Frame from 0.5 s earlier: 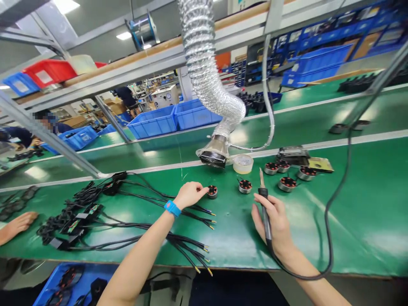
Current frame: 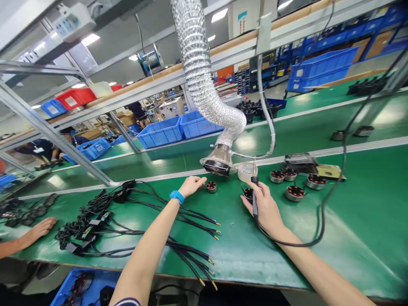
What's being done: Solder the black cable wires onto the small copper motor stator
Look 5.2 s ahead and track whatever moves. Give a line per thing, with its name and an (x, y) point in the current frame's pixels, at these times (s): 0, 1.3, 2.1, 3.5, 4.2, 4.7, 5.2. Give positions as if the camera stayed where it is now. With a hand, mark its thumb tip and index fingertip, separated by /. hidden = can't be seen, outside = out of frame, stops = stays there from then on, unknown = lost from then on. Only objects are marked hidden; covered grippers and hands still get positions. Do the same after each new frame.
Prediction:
soldering iron: (255, 196) (230, 204) (230, 203) (230, 201) (222, 202) (217, 198) (224, 200)
small copper motor stator: (248, 195) (223, 206) (223, 207) (223, 204) (217, 203) (216, 200) hidden
thin silver solder wire: (184, 158) (178, 149) (181, 147) (185, 149) (182, 148) stops
left hand: (204, 179)/(202, 187) (212, 193)/(212, 200) (219, 194)/(218, 204) (207, 210)/(208, 209) (204, 201)/(207, 201) (206, 198)/(204, 207) (210, 197)/(209, 202)
right hand: (246, 195)/(248, 182) (224, 208)/(221, 195) (223, 208)/(220, 195) (222, 205)/(220, 193) (214, 204)/(213, 191) (209, 198)/(208, 187) (212, 198)/(214, 190)

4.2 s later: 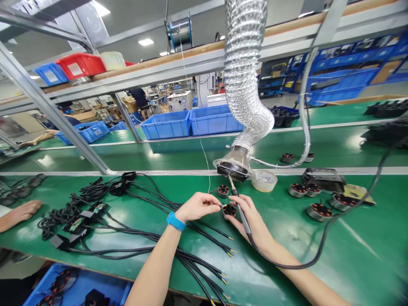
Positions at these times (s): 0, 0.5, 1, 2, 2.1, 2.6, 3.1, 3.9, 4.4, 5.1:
soldering iron: (241, 212) (240, 208) (245, 210) (240, 210) (244, 211) (237, 210) (266, 209) (262, 207) (262, 207) (234, 210)
thin silver solder wire: (201, 144) (201, 146) (199, 144) (199, 144) (201, 145) (196, 145) stops
left hand: (222, 209)/(222, 208) (225, 205)/(219, 215) (228, 205)/(225, 209) (227, 210)/(221, 216) (228, 210)/(220, 217) (226, 204)/(222, 208) (219, 203)/(218, 206) (219, 203)/(217, 206) (218, 203)/(217, 205) (220, 205)/(220, 209)
right hand: (230, 212)/(230, 197) (228, 206)/(230, 194) (231, 207)/(234, 197) (230, 208)/(230, 199) (232, 209)/(232, 198) (232, 206)/(226, 197) (247, 200)/(242, 201) (244, 200)/(239, 203) (243, 201)/(238, 203) (225, 203)/(219, 193)

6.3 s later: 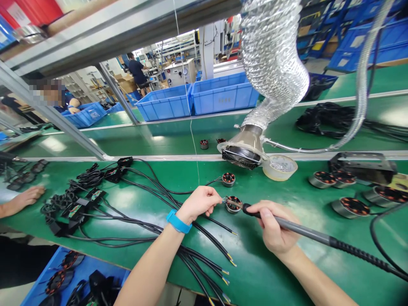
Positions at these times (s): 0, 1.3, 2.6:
soldering iron: (284, 224) (288, 220) (252, 209)
thin silver solder wire: (191, 128) (191, 127) (201, 122)
left hand: (222, 201)/(220, 203) (223, 201)/(219, 203) (172, 148)/(173, 149)
right hand: (260, 207)/(248, 211) (262, 205)/(249, 208) (241, 199)/(236, 185)

